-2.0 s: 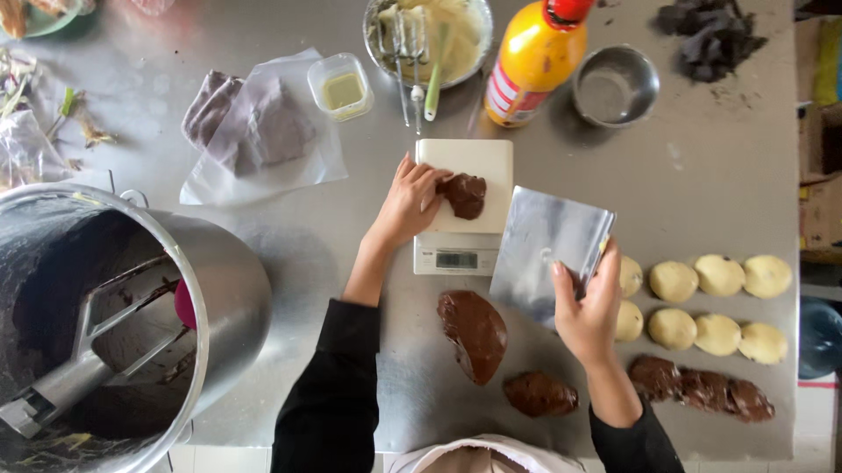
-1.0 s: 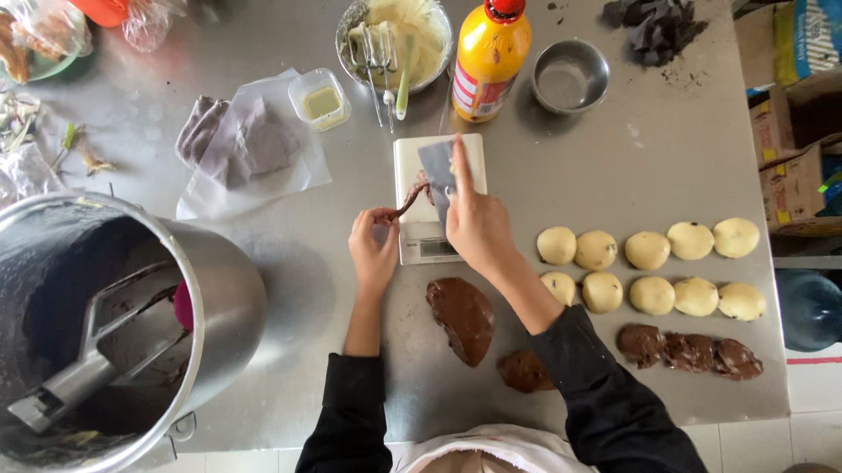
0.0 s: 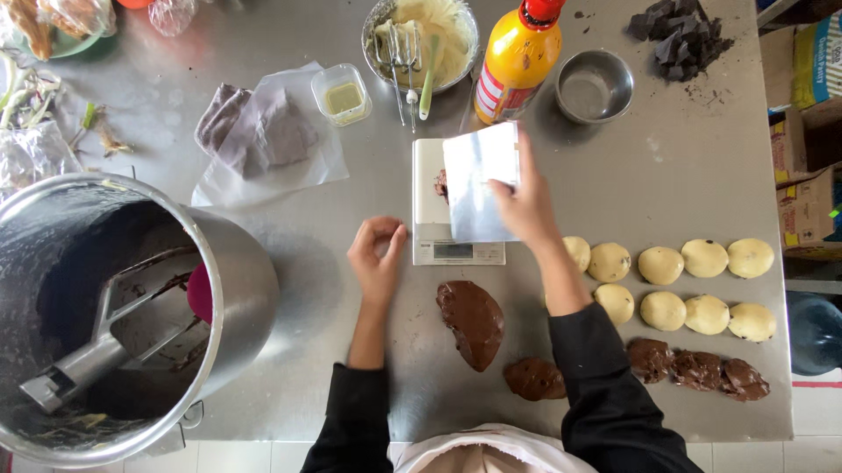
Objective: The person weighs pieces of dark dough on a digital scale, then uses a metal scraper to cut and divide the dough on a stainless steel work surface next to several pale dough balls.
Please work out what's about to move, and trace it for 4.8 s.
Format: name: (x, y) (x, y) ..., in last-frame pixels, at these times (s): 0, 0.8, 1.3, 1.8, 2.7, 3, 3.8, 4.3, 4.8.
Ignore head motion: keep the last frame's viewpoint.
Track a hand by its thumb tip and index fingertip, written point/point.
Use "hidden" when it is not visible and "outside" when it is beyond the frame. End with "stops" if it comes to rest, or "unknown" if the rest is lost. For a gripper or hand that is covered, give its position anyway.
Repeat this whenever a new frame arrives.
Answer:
metal dough scraper: (482, 181) (648, 332) (640, 326) (669, 343) outside outside (560, 365) (593, 359) (674, 379)
round dark dough portion: (443, 185) (443, 185) (443, 185) (454, 185) (543, 298) (582, 329) (606, 341) stops
small dark dough lump: (535, 378) (535, 378) (535, 378) (535, 378) (535, 378) (535, 378) (550, 366) (554, 366) (558, 366)
round dark dough portion: hidden hidden hidden hidden hidden hidden hidden (509, 331) (459, 180)
left hand: (401, 228)/(397, 224) (473, 347)/(451, 317) (488, 369)/(481, 348) (482, 211)/(452, 171) (584, 305)/(571, 308) (594, 358)/(614, 325) (538, 386)/(543, 346) (532, 359)/(538, 343) (512, 265)/(482, 223)
right hand: (492, 178)/(521, 122) (666, 337)/(679, 310) (658, 331)/(670, 303) (686, 350)/(704, 322) outside outside (567, 398)/(587, 353) (604, 364)/(633, 341) (681, 380)/(720, 366)

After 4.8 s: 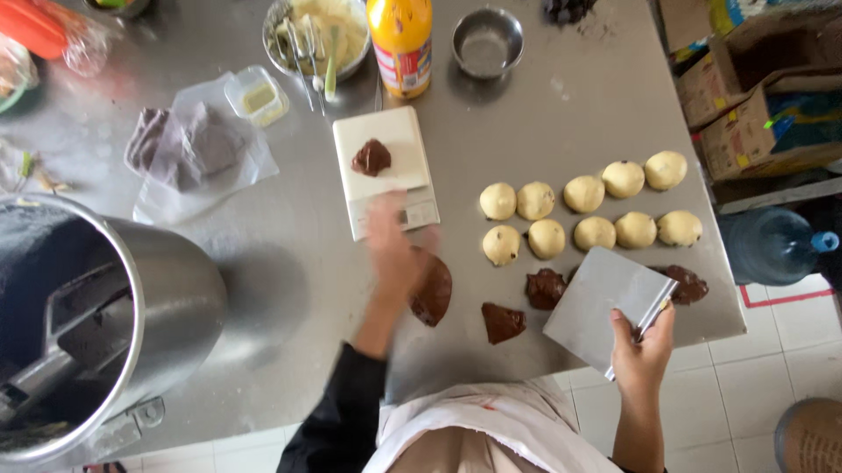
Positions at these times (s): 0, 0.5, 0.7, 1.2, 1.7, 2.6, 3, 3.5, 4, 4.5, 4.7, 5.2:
metal dough scraper: (608, 311) (627, 334) (624, 333) (566, 340) (489, 350) (575, 315) (563, 306) (554, 304) (501, 266) (346, 170) (338, 163) (486, 217)
small dark dough lump: (503, 322) (516, 346) (513, 361) (484, 331) (488, 326) (478, 332) stops
left hand: (436, 231)/(398, 197) (516, 371)/(520, 353) (508, 370)/(512, 357) (465, 348)/(467, 334) (470, 351)/(469, 332) (444, 285)/(433, 269) (480, 348)/(498, 319) (477, 347)/(491, 321) (344, 186)/(337, 163) (351, 188)/(346, 180) (351, 196)/(340, 186) (381, 281)/(381, 273)
right hand: (614, 310)/(646, 289) (634, 339)/(667, 320) (628, 337)/(662, 315) (572, 343)/(597, 325) (499, 376)/(513, 322) (580, 318)/(626, 290) (568, 308)/(606, 279) (560, 307)/(594, 278) (505, 268)/(536, 229) (368, 192)/(343, 133) (360, 180)/(348, 122) (490, 217)/(526, 171)

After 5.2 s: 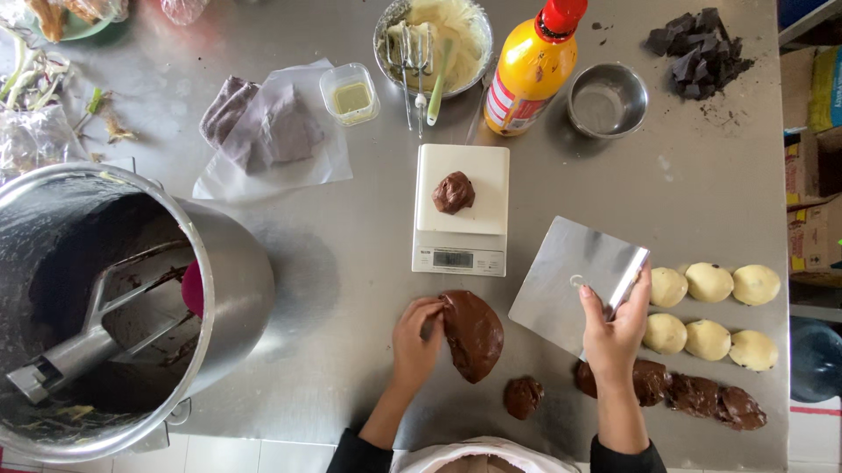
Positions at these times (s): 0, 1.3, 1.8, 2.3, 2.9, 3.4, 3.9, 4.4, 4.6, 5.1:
metal dough scraper: (578, 285) (711, 356) outside outside outside outside (822, 448) (658, 365) (643, 368) (611, 370)
small dark dough lump: (522, 397) (522, 397) (522, 397) (522, 397) (522, 397) (522, 397) (522, 397) (520, 395) (463, 222) (447, 200)
round dark dough portion: (453, 192) (451, 172) (563, 327) (761, 465) (730, 386) (754, 421) (753, 428) (752, 436) stops
left hand: (440, 314)/(441, 304) (456, 174)/(459, 165) (568, 317)/(565, 301) outside/(759, 455) (723, 393)/(730, 374) (718, 433)/(763, 421) (600, 380)/(606, 350) (533, 403)/(537, 386) (479, 229)/(470, 196) (451, 312)/(451, 284)
right hand: (584, 288)/(636, 251) (714, 363)/(795, 361) outside outside outside outside (828, 459)/outside (666, 372)/(721, 350) (648, 373)/(701, 353) (616, 373)/(661, 354)

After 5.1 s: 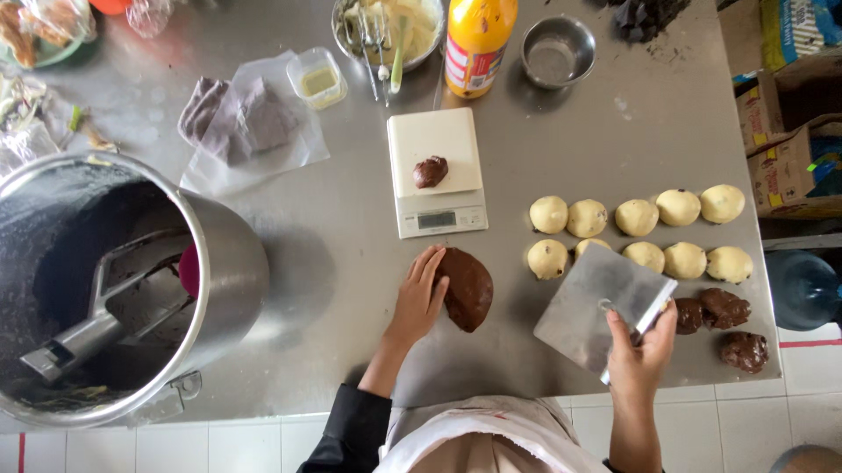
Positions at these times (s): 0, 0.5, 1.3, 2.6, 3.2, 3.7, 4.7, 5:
metal dough scraper: (604, 309) (523, 309) (421, 277) (491, 282) (513, 284) (529, 311) (499, 291) (508, 296)
large dark dough slab: (464, 286) (457, 297) (455, 279) (455, 300) (366, 310) (436, 293) stops
left hand: (445, 277)/(442, 251) (438, 306)/(433, 290) (399, 289)/(390, 272) (450, 314)/(416, 286) (364, 314)/(358, 277) (427, 323)/(406, 291) (404, 193)/(392, 176) (402, 222)/(381, 185)
right hand: (609, 310)/(649, 285) (532, 312)/(560, 279) (435, 288)/(445, 238) (500, 284)/(502, 239) (518, 286)/(523, 285) (534, 327)/(569, 300) (507, 298)/(542, 264) (517, 303)/(556, 271)

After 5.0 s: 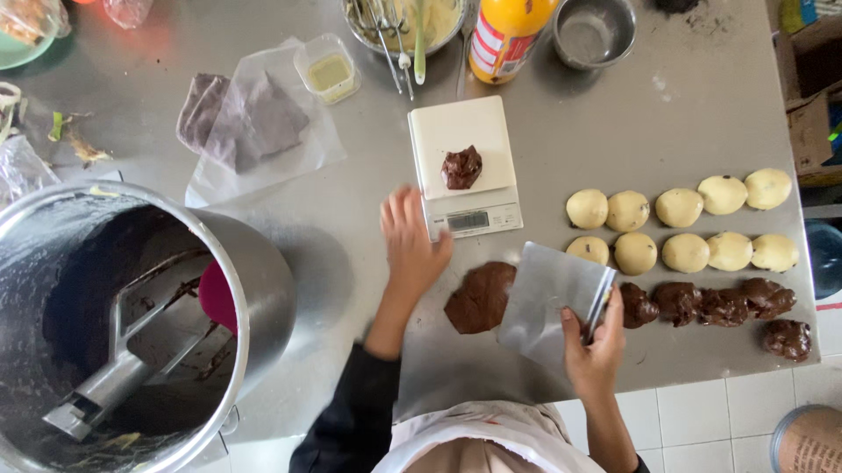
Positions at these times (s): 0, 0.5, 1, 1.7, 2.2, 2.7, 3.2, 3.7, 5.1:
metal dough scraper: (555, 305) (503, 342) (512, 340) (459, 327) (554, 304) (607, 283) (599, 280) (580, 275) (457, 200)
left hand: (441, 230)/(420, 192) (461, 335)/(458, 321) (444, 329)/(436, 314) (440, 318)/(434, 308) (486, 202)/(461, 155) (391, 203)/(374, 186) (429, 202)/(413, 186) (457, 188)/(443, 174) (431, 197)/(421, 175)
right hand: (565, 312)/(605, 278) (515, 352)/(543, 312) (525, 348)/(557, 309) (477, 346)/(484, 294) (566, 315)/(621, 281) (616, 294)/(684, 268) (606, 290)/(670, 261) (587, 288)/(650, 255) (477, 217)/(477, 163)

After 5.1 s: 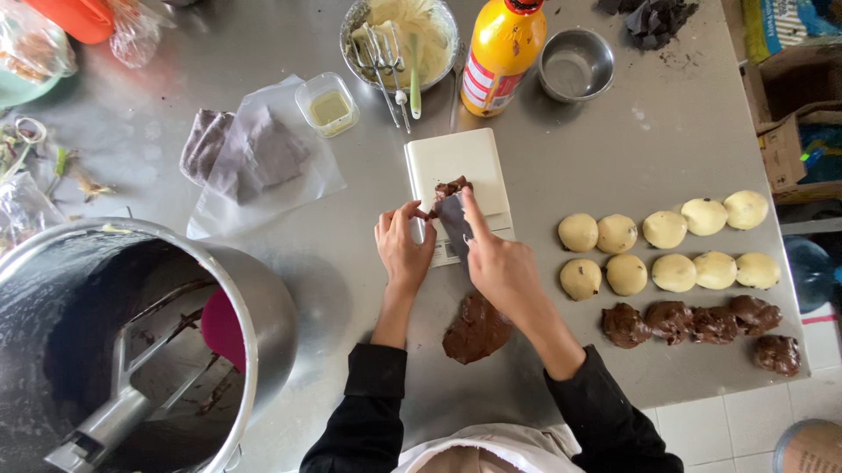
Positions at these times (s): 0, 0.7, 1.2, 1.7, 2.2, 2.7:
metal dough scraper: (454, 229) (505, 226) (549, 269) (579, 287) (631, 299) (763, 402)
small dark dough lump: (451, 194) (452, 195) (452, 195) (452, 195) (452, 195) (415, 168)
left hand: (427, 223)/(417, 203) (420, 262)/(407, 247) (421, 257)/(409, 241) (460, 356)/(453, 343) (452, 298)/(442, 280) (405, 157)/(416, 153)
right hand: (473, 244)/(473, 193) (515, 226)/(548, 170) (560, 265)/(599, 222) (590, 286)/(637, 243) (640, 299)/(701, 263) (771, 411)/(841, 404)

